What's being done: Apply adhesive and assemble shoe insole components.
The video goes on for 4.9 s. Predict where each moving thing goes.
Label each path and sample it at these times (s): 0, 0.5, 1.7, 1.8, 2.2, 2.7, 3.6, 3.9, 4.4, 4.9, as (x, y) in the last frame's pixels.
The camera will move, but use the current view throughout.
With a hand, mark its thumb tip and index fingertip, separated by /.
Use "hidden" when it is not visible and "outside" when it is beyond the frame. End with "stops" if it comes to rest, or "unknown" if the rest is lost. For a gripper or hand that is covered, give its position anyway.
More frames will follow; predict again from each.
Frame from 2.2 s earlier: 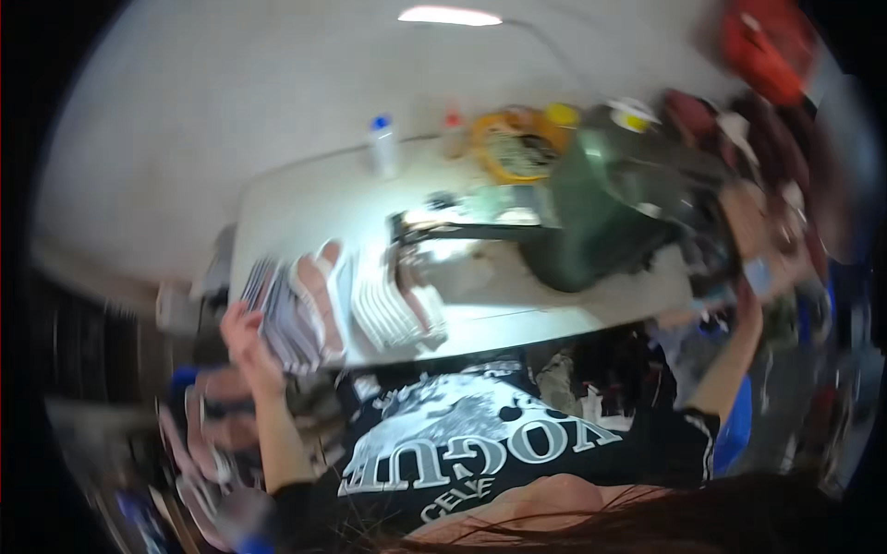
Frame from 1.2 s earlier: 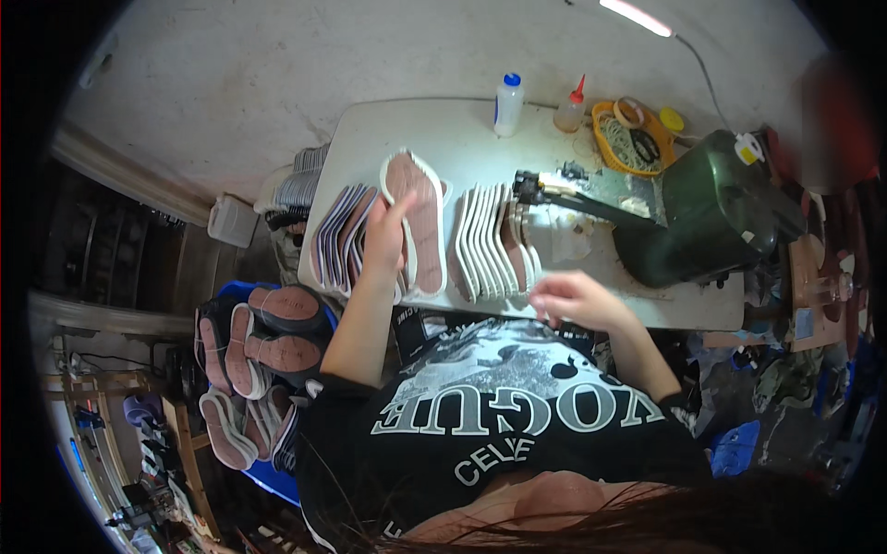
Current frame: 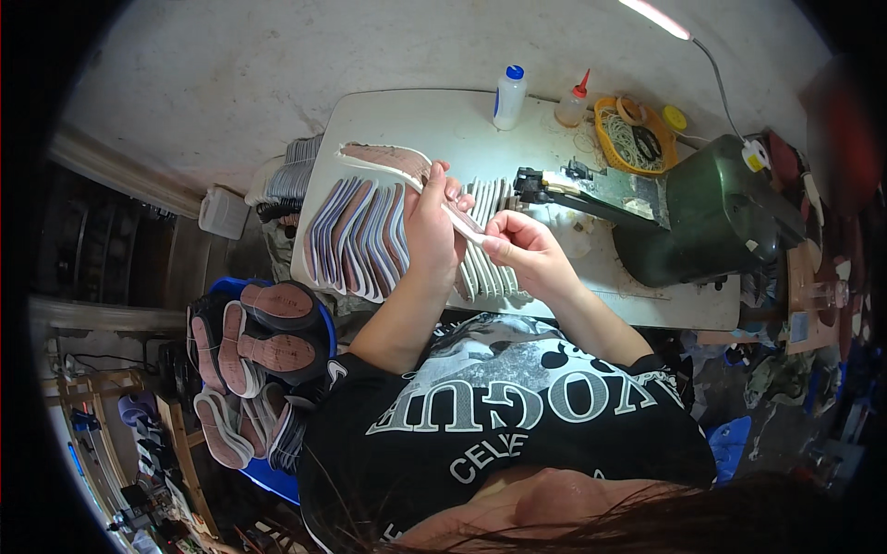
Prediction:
pink insole with white edge wrap: (416, 177) (399, 193) (485, 230) (480, 232) (470, 231) (454, 249) (480, 242) (450, 196) (355, 172) (362, 161)
left hand: (434, 165)/(440, 164) (402, 179)/(397, 160) (494, 245)/(490, 226) (488, 236)/(483, 214) (482, 229)/(471, 212) (460, 185)/(478, 184) (496, 197)/(510, 198) (448, 191)/(464, 186) (328, 162)/(343, 147) (331, 167)/(349, 146)
right hand: (490, 243)/(492, 243) (477, 273)/(474, 251) (502, 230)/(517, 205) (502, 230)/(509, 206) (502, 224)/(511, 220) (455, 295)/(471, 304) (506, 213)/(526, 237) (476, 133)/(480, 154) (430, 178)/(454, 187) (444, 150)/(447, 160)

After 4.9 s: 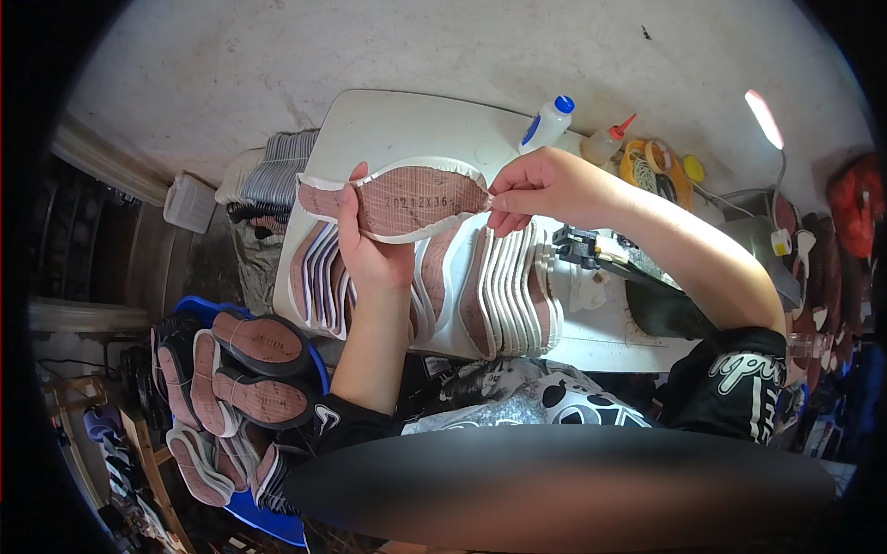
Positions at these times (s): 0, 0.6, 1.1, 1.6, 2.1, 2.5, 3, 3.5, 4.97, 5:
pink insole with white edge wrap: (394, 201) (366, 294) (394, 294) (462, 283) (469, 287) (471, 285) (472, 286) (467, 278) (380, 214) (380, 214)
white glue bottle with blue cap: (546, 126) (546, 126) (540, 116) (495, 178) (485, 181) (488, 181) (488, 177) (500, 172) (501, 212) (501, 212)
left hand: (341, 194)/(364, 168) (338, 279)/(354, 248) (369, 285)/(401, 253) (440, 261)/(478, 269) (445, 261)/(484, 260) (453, 261)/(480, 258) (450, 261)/(479, 257) (440, 250)/(478, 238) (304, 214)/(342, 179) (305, 214)/(342, 180)
right hand: (500, 201)/(496, 210) (561, 149)/(586, 137) (531, 128)/(552, 104) (521, 193)/(482, 146) (523, 190)/(480, 154) (527, 193)/(484, 154) (523, 189)/(481, 152) (523, 206)/(494, 152) (536, 219)/(492, 181) (536, 219)/(492, 181)

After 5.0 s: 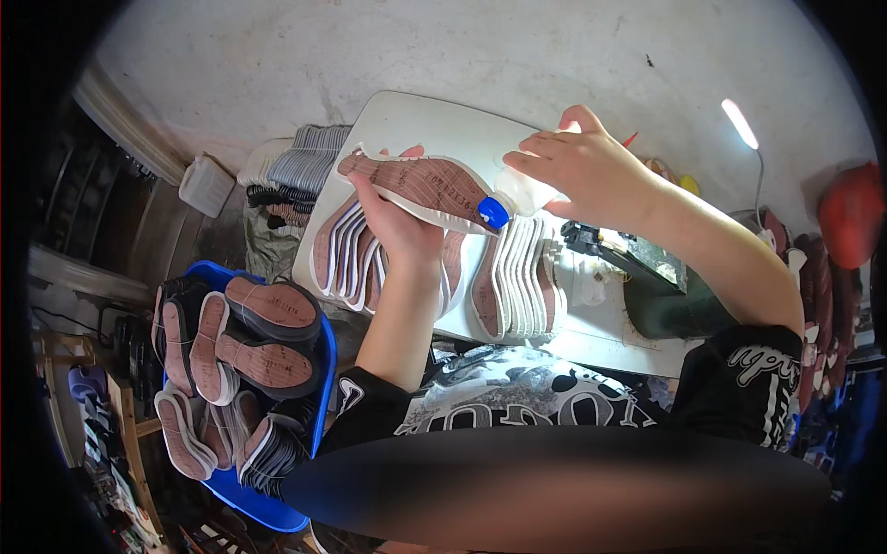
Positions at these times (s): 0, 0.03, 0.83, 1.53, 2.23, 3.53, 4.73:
pink insole with white edge wrap: (416, 187) (416, 187) (417, 186) (409, 193) (442, 210) (528, 247) (527, 244)
white glue bottle with blue cap: (521, 193) (521, 192) (522, 189) (544, 139) (564, 149) stops
left hand: (350, 177)/(386, 154) (350, 177)/(386, 154) (352, 178)/(388, 151) (341, 190)/(372, 165) (390, 202)/(421, 174) (511, 229)/(528, 220) (507, 232)/(526, 216)
right hand: (550, 201)/(517, 164) (550, 201)/(517, 164) (554, 206)/(517, 160) (541, 148)/(550, 113) (555, 157)/(573, 168) (499, 190)/(502, 192) (507, 209)/(491, 190)

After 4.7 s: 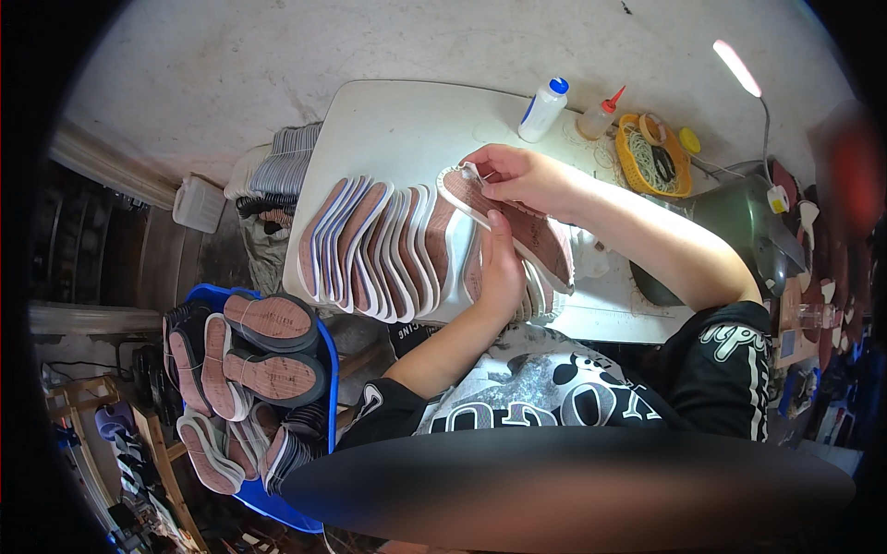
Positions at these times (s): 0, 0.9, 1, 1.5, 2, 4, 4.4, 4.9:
pink insole with white edge wrap: (513, 224) (515, 222) (518, 222) (516, 224) (517, 225) (476, 238) stops
left hand: (487, 215)/(510, 193) (502, 216)/(520, 191) (511, 220)/(529, 197) (517, 226)/(532, 200) (522, 231)/(535, 203) (411, 212)/(460, 184) (418, 212)/(460, 185) (418, 213)/(463, 185)
right hand: (486, 189)/(468, 170) (490, 184)/(476, 168) (488, 175)/(483, 168) (480, 172)/(479, 171) (480, 174)/(477, 177) (538, 298)/(523, 239) (545, 306)/(525, 243) (537, 309)/(514, 242)

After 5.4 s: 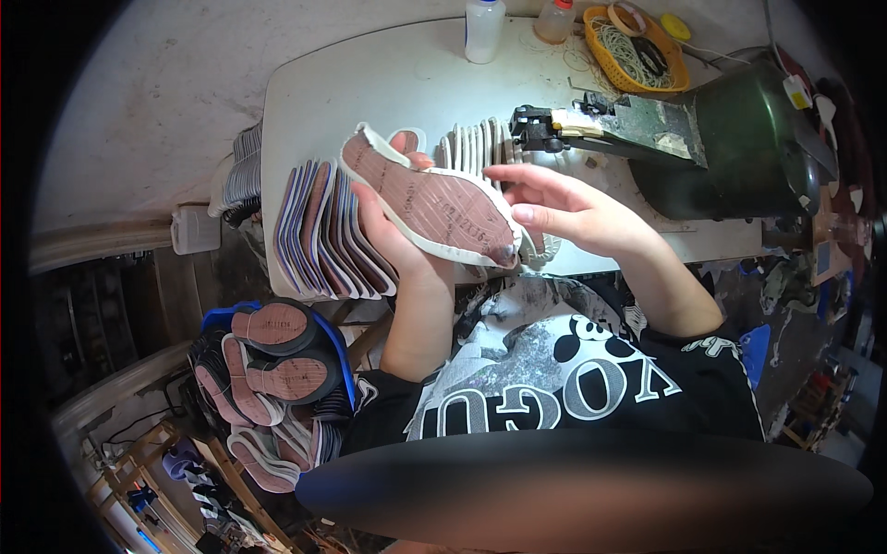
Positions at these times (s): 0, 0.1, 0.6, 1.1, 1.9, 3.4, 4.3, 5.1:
pink insole with white edge wrap: (430, 199) (441, 200) (474, 187) (460, 186) (444, 202) (453, 228) (494, 259) (486, 253)
left hand: (352, 188)/(399, 141) (369, 173)/(422, 140) (426, 177)/(470, 135) (426, 188)/(462, 144) (380, 194)/(428, 143) (410, 237)/(390, 211) (519, 228)/(513, 228) (509, 260)/(490, 243)
right hand: (516, 216)/(488, 179) (513, 195)/(491, 160) (431, 112)/(434, 104) (420, 118)/(415, 109) (575, 179)/(566, 201) (487, 236)/(470, 222) (555, 235)/(516, 250) (552, 271)/(538, 283)

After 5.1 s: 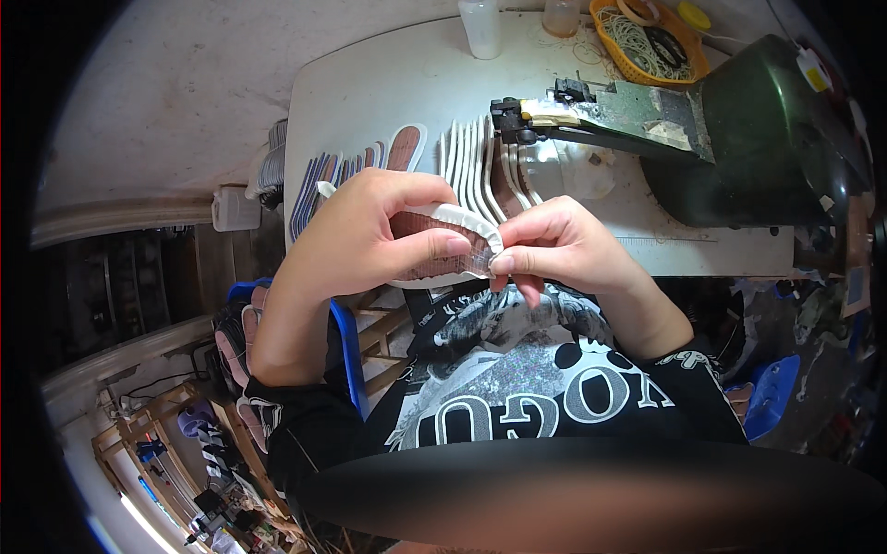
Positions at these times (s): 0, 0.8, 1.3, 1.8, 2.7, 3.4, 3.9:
pink insole with white edge wrap: (432, 241) (431, 230) (434, 233) (437, 217) (444, 201) (429, 205) (444, 192)
left hand: (454, 249)/(441, 232) (451, 218)/(431, 209) (472, 207)/(467, 208) (466, 206)/(454, 202) (463, 166)/(448, 166) (429, 133)/(458, 157) (452, 145)/(457, 156)
right hand: (500, 263)/(489, 276) (491, 233)/(491, 253) (501, 239)/(484, 246) (502, 228)/(490, 234) (501, 212)/(490, 225) (458, 223)/(454, 224) (485, 198)/(492, 232)

